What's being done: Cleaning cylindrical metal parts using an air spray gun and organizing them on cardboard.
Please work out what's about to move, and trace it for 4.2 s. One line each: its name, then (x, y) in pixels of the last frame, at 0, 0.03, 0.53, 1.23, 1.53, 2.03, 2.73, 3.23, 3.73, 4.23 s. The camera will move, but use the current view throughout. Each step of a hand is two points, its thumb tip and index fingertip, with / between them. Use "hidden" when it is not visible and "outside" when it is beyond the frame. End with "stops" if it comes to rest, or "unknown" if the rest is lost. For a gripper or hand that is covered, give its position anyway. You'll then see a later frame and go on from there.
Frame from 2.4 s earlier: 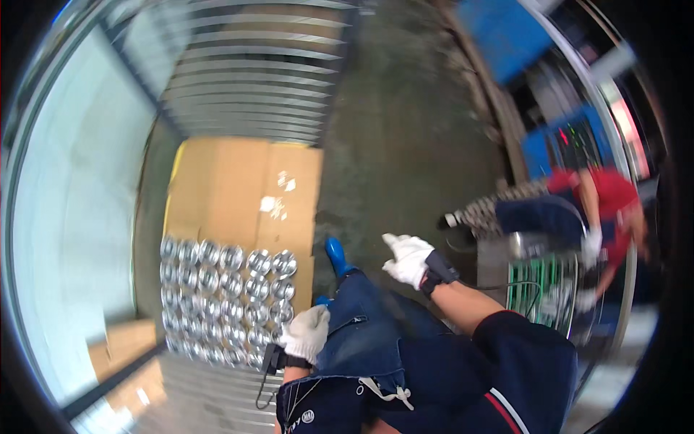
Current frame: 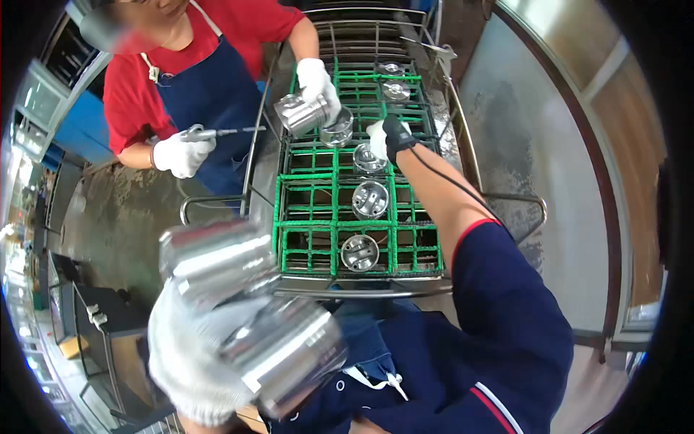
silver metal piston: (217, 260) (200, 280) (206, 415) (302, 425) outside outside (283, 424) (284, 423) (277, 425) (277, 425)
silver metal piston: (287, 353) (269, 366) (250, 415) (325, 407) (317, 418) outside (281, 406) (283, 405) (278, 413) (278, 413)
silver metal piston: (337, 128) (337, 128) (337, 128) (388, 146) (363, 141) (189, 401) (253, 414) (267, 414) (259, 419) (259, 419)
silver metal piston: (370, 158) (370, 158) (371, 155) (309, 256) (271, 315) (217, 404) (260, 403) (272, 401) (261, 408) (261, 408)
left hand: (267, 324)/(255, 288) (248, 344)/(230, 308) (224, 421)/(218, 414) (317, 418)/(313, 417) (314, 426)/(312, 423) outside (281, 407)/(286, 408) (285, 406)/(283, 410) (305, 411)/(300, 414) (330, 420)/(332, 419)
right hand: (376, 140)/(379, 141) (368, 143)/(370, 142) (370, 140)/(372, 137) (384, 123)/(384, 121) (357, 123)/(332, 101) (198, 392)/(178, 392) (259, 408)/(260, 408) (271, 409)/(271, 407) (251, 376)/(243, 372) (341, 368)/(327, 354)

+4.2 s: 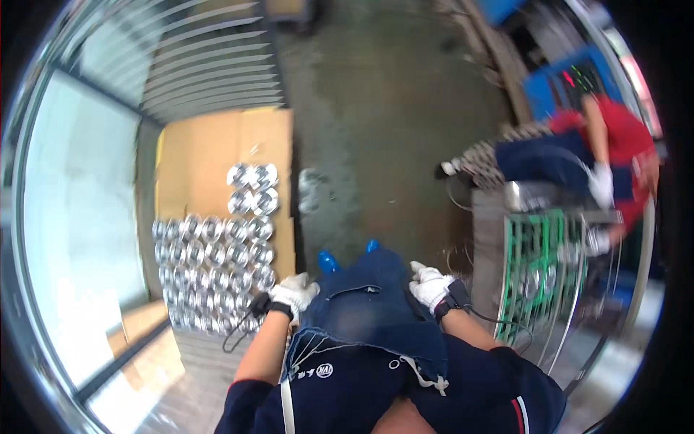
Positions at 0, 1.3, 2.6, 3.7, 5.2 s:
silver metal piston: (576, 272) (576, 272) (572, 268) (600, 292) (596, 296)
metal air spray gun: (597, 299) (597, 299) (571, 324) (589, 316) (592, 301)
left hand: (317, 287)/(306, 284) (546, 311)/(558, 301) (567, 278)/(571, 256) (586, 298)/(604, 274) (591, 297)/(593, 266)
right hand: (415, 285)/(415, 263) (560, 336)/(565, 333) (568, 327)/(564, 320) (585, 317)/(583, 313) (588, 309)/(583, 302)

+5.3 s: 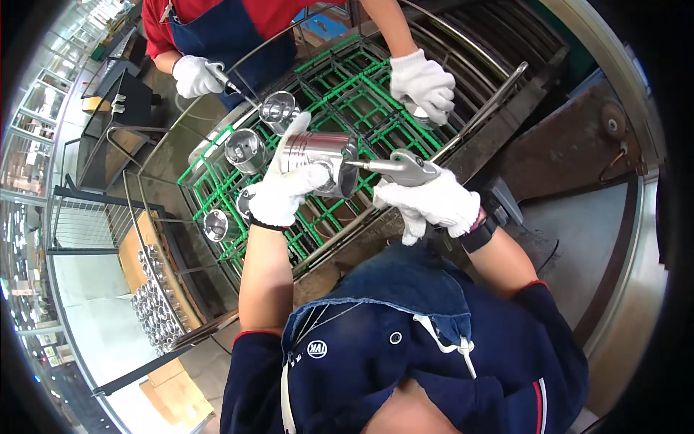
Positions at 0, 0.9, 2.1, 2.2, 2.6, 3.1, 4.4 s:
silver metal piston: (320, 164) (313, 149) (318, 145) (318, 142) (320, 153) (312, 166) (312, 166)
metal air spray gun: (403, 167) (439, 189) (451, 206) (457, 188) (447, 199) (337, 131) (285, 202)
left hand: (316, 176)/(309, 121) (282, 131)/(310, 125) (317, 159)/(293, 112) (301, 143)/(300, 117) (308, 154)/(316, 147) (300, 188)/(296, 189) (180, 311)/(178, 273)
right hand: (384, 196)/(381, 188) (415, 196)/(413, 186) (432, 217)/(427, 200) (433, 207)/(430, 190) (432, 211)/(433, 197) (331, 151)/(347, 145) (296, 213)/(311, 201)

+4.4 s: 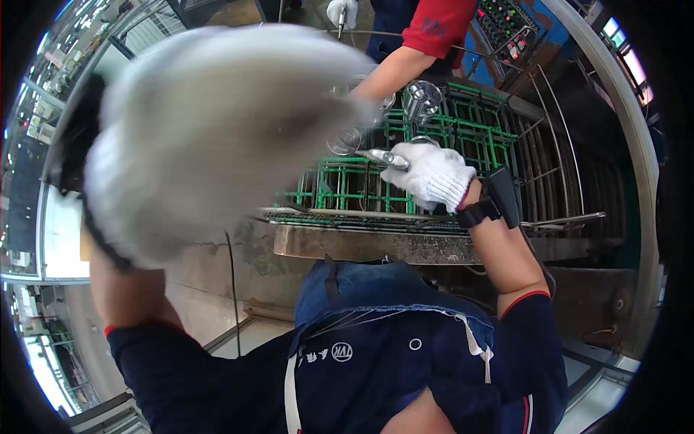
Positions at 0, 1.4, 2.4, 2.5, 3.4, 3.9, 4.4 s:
silver metal piston: (380, 96) (380, 96) (380, 96) (380, 96) (380, 96) (384, 105) (365, 89)
metal air spray gun: (388, 159) (528, 242) (572, 344) stops
left hand: (346, 145)/(356, 116) (210, 289)/(182, 168) (173, 146)/(169, 132) (185, 143)/(181, 125) (348, 132)/(344, 126) (390, 104)/(363, 101) (341, 85)/(341, 86)
right hand: (389, 175)/(403, 177) (518, 244)/(513, 251) (550, 328)/(552, 334) (533, 308)/(538, 308) (418, 201)/(422, 217) (413, 198)/(416, 208) (407, 193)/(416, 203)

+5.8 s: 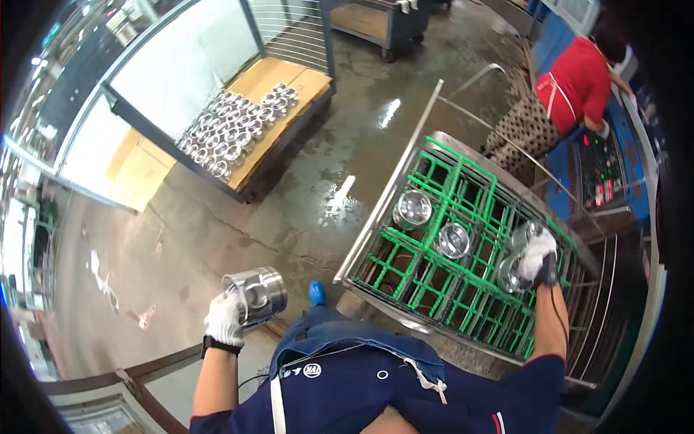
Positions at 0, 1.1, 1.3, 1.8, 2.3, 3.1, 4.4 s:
silver metal piston: (515, 273) (338, 219) (332, 161) (338, 60) (291, 61) (283, 77) (268, 84)
silver metal piston: (258, 293) (256, 174) (265, 157) (248, 113) (237, 94) (257, 102) (248, 89)
silver metal piston: (527, 239) (360, 101) (354, 61) (341, 19) (287, 40) (276, 66) (259, 80)
silver metal piston: (241, 309) (233, 167) (241, 150) (228, 116) (218, 103) (272, 107) (257, 92)
left hand: (237, 289)/(241, 289) (252, 180)/(252, 181) (257, 155)/(254, 162) (243, 114)/(240, 121) (238, 101)/(235, 107) (263, 111)/(263, 113) (258, 114)/(259, 114)
right hand: (530, 238)/(530, 244) (401, 236)/(414, 221) (395, 163)/(402, 147) (361, 56)/(367, 49) (302, 56)/(299, 57) (285, 77)/(285, 79) (327, 84)/(341, 79)

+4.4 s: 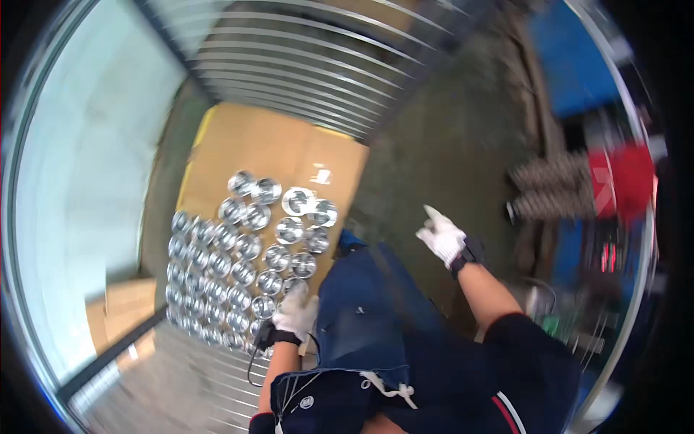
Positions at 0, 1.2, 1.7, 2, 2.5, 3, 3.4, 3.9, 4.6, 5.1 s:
silver metal piston: (532, 366) (532, 366) (524, 364) (525, 357) (550, 369) (590, 387) (499, 307) (291, 214) (187, 184) (198, 191)
silver metal piston: (517, 367) (517, 367) (494, 358) (500, 352) (573, 392) (553, 356) (444, 302) (307, 250) (209, 197) (219, 200)
left hand: (314, 300)/(302, 286) (537, 370)/(539, 362) (486, 358)/(488, 352) (493, 353)/(492, 349) (563, 399)/(570, 392) (534, 370)/(554, 357) (443, 316)/(456, 302) (332, 250)/(326, 244) (453, 341)/(440, 346) (447, 316)/(442, 322)
right hand: (422, 235)/(431, 208) (537, 361)/(535, 360) (524, 362)/(521, 360) (523, 362)/(519, 361) (541, 364)/(538, 364) (577, 394)/(580, 386) (487, 309)/(486, 297) (315, 242)/(316, 227) (199, 188)/(199, 184) (212, 193)/(213, 191)

